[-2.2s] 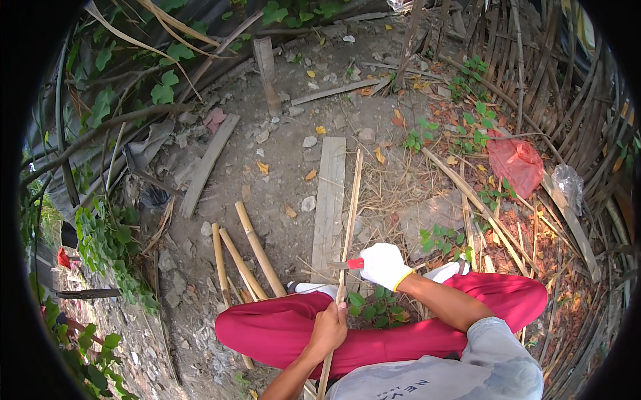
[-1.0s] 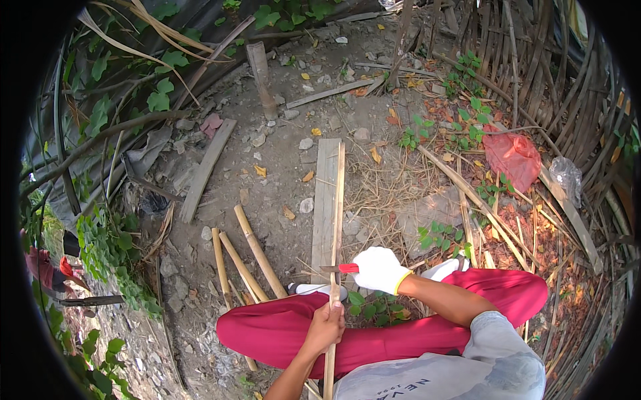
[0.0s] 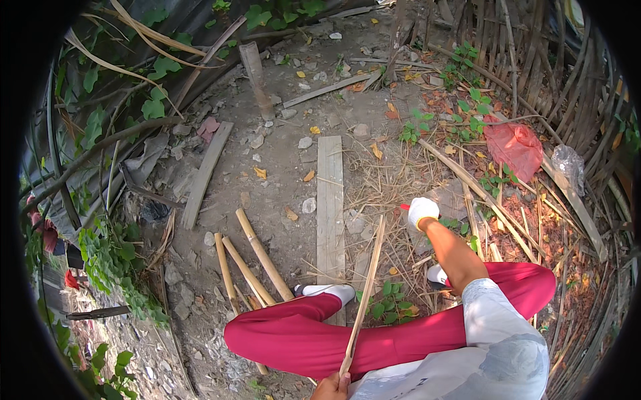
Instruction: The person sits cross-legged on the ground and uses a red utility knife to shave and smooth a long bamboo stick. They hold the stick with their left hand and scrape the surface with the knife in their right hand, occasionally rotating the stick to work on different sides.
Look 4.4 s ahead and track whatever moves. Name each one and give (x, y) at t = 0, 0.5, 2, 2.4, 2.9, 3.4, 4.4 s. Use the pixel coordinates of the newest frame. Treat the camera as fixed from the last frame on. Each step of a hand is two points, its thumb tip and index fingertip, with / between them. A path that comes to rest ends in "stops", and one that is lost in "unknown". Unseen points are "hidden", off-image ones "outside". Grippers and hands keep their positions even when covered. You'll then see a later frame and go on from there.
long split bamboo stick: (362, 310) (346, 277) (352, 281) (343, 291) (352, 310) (339, 275) (359, 283)
red utility knife: (406, 207) (363, 257) (367, 256) (355, 254) (430, 202) (381, 241) (377, 242)
left hand: (342, 373)/(340, 373) (347, 304)/(342, 313) (353, 308)/(346, 314) (345, 315)/(340, 321) (343, 378)/(338, 372) (340, 313)/(334, 316) (356, 309)/(350, 311)
right hand: (413, 210)/(415, 209) (371, 262)/(374, 261) (376, 261)/(382, 260) (366, 251)/(369, 250) (438, 204)/(440, 204) (381, 251)/(388, 251) (388, 249)/(391, 248)

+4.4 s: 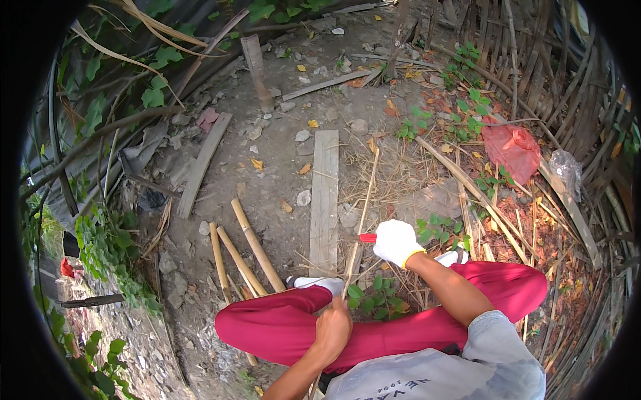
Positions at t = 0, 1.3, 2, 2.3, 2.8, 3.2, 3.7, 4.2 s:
long split bamboo stick: (349, 278) (323, 275) (327, 270) (333, 271) (335, 283) (359, 305) (338, 291) (320, 280)
red utility knife: (369, 238) (443, 205) (354, 251) (347, 261) (347, 266) (391, 212) (417, 212) (392, 215)
left hand: (345, 304)/(339, 305) (323, 333)/(322, 330) (323, 302)/(334, 315) (321, 297)/(335, 314) (338, 318)/(331, 320) (352, 351)/(344, 356) (341, 340)/(327, 353) (322, 331)/(319, 342)
right hand: (379, 245)/(382, 245) (447, 212)/(450, 211) (351, 257)/(360, 256) (355, 265)/(360, 263) (362, 266)/(366, 264) (401, 216)/(404, 217) (404, 220)/(415, 231) (388, 203)/(386, 216)

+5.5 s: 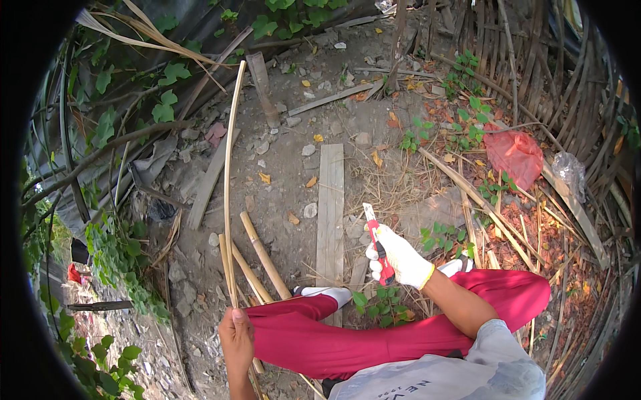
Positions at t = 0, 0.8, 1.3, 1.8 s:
long split bamboo stick: (229, 260) (140, 266) (120, 251) (182, 193)
red utility knife: (379, 244) (403, 264) (433, 347) (451, 349)
left hand: (235, 308)/(245, 325) (153, 289)/(167, 301) (72, 221)/(90, 223) (195, 192)/(213, 199)
right hand: (378, 229)/(368, 233) (405, 273)/(393, 247) (436, 352)/(430, 333) (549, 293)/(550, 289)

